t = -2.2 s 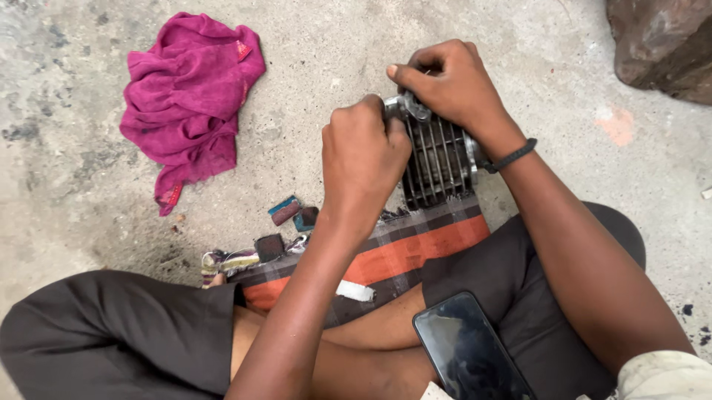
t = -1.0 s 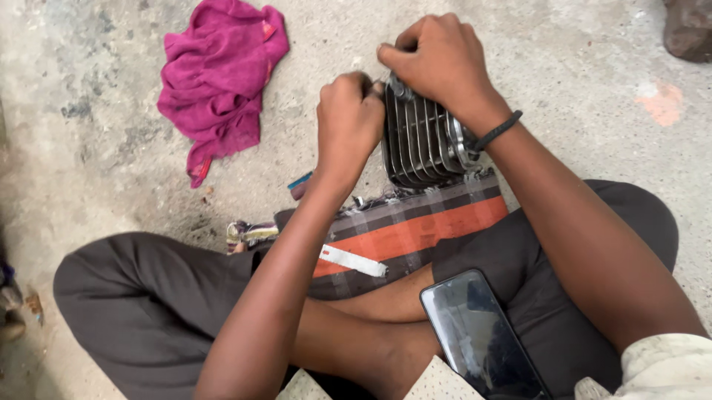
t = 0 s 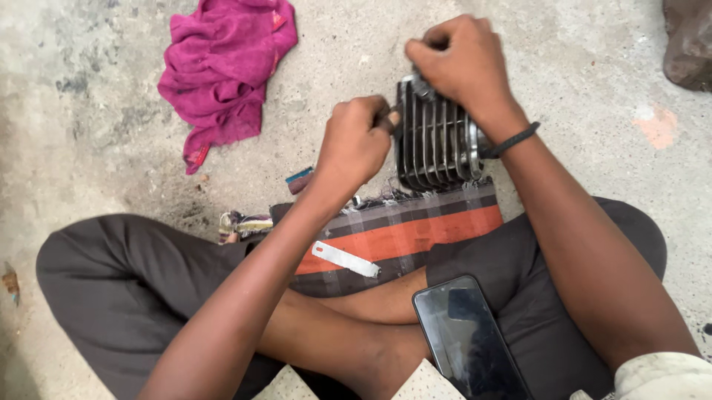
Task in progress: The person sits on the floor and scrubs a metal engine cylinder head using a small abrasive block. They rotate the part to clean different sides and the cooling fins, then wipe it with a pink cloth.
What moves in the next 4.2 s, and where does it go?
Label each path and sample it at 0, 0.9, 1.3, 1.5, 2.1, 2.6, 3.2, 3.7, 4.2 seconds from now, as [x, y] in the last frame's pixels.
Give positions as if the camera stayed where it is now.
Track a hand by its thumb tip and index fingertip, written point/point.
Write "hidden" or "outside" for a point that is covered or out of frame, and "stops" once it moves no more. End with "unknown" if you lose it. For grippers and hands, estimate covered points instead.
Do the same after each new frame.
finned metal engine cylinder: [437, 136] [431, 137] [433, 133] [426, 131] [422, 131] [423, 129] [435, 132] stops
left hand: [390, 108]/[385, 119] [388, 98]/[388, 107] [387, 105]/[384, 112] [388, 94]/[383, 100] [387, 105]/[385, 110] [396, 89]/[390, 89] [405, 92]/[397, 95] [413, 98]/[401, 105] [410, 94]/[402, 101]
right hand: [413, 45]/[423, 50] [415, 44]/[425, 56] [414, 40]/[426, 54] [413, 37]/[421, 56] [413, 38]/[420, 59] [416, 60]/[425, 66] [429, 47]/[427, 66] [426, 61]/[428, 73] [423, 65]/[427, 75]

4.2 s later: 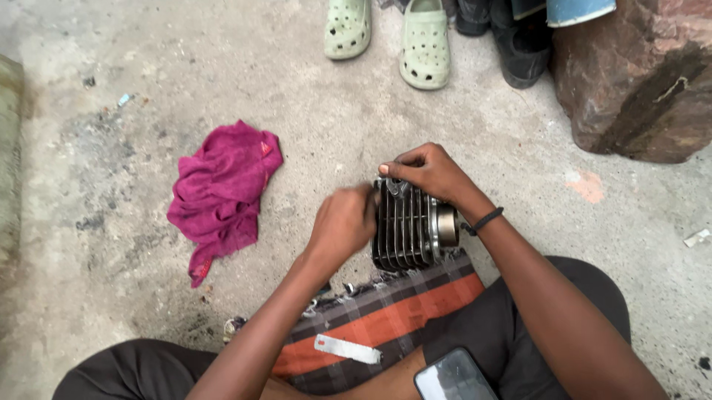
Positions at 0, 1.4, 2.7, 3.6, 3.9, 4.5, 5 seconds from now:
left hand: [376, 197]/[372, 202] [378, 199]/[371, 208] [377, 209]/[372, 214] [376, 208]/[371, 215] [374, 181]/[374, 184] [346, 227]/[339, 241] [340, 228]/[334, 229]
right hand: [383, 172]/[389, 177] [380, 173]/[389, 179] [381, 169]/[389, 173] [380, 169]/[390, 176] [380, 169]/[390, 176] [398, 157]/[399, 169] [404, 155]/[404, 170]

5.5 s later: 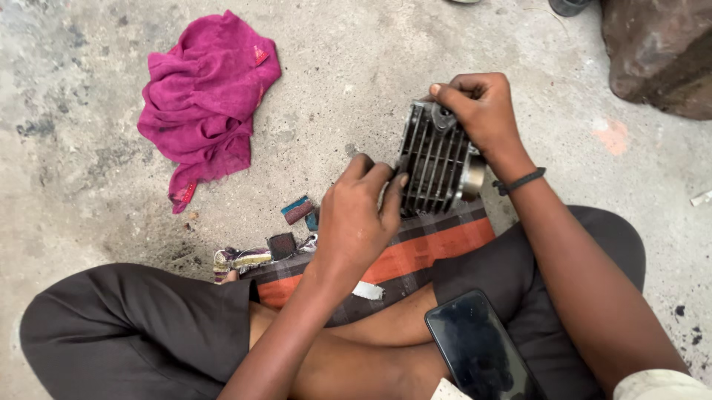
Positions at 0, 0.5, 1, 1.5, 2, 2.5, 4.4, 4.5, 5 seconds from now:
finned metal engine cylinder: [438, 160] [435, 166] [428, 168] [427, 169] [424, 168] [418, 167] stops
small dark abrasive piece: [397, 172] [408, 149] [402, 185] [409, 168] [411, 152] hidden hidden hidden hidden
left hand: [399, 179]/[392, 177] [402, 152]/[401, 148] [399, 189]/[399, 182] [400, 173]/[406, 170] [403, 156]/[407, 154] [401, 156]/[403, 156] [391, 187]/[385, 190] [397, 172]/[392, 175] [398, 188]/[392, 194]
right hand: [435, 88]/[434, 104] [428, 91]/[435, 110] [423, 93]/[434, 112] stops

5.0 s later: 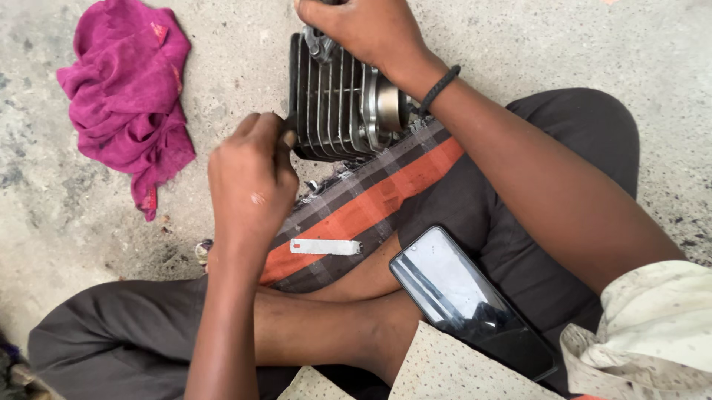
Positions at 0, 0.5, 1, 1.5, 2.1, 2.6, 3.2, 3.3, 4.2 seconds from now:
finned metal engine cylinder: [339, 98] [341, 97] [347, 95] [344, 98] [345, 99] [345, 97] [345, 95] [347, 96] [342, 79]
small dark abrasive piece: hidden [284, 130] [268, 139] [251, 149] [258, 154] [263, 135] [278, 109] [279, 107] hidden
left hand: [282, 133]/[278, 142] [282, 134]/[278, 138] [289, 120]/[288, 123] [252, 164]/[246, 164] [253, 177]/[242, 168] [255, 154]/[254, 145] [284, 138]/[274, 123] [281, 121]/[270, 117] [281, 116]/[280, 109]
right hand: [305, 4]/[329, 16] [302, 5]/[334, 24] [301, 5]/[323, 24] [301, 11]/[325, 27] [301, 8]/[319, 25] [300, 7]/[318, 23] [297, 8]/[319, 23] [299, 8]/[320, 23] outside/[311, 10]

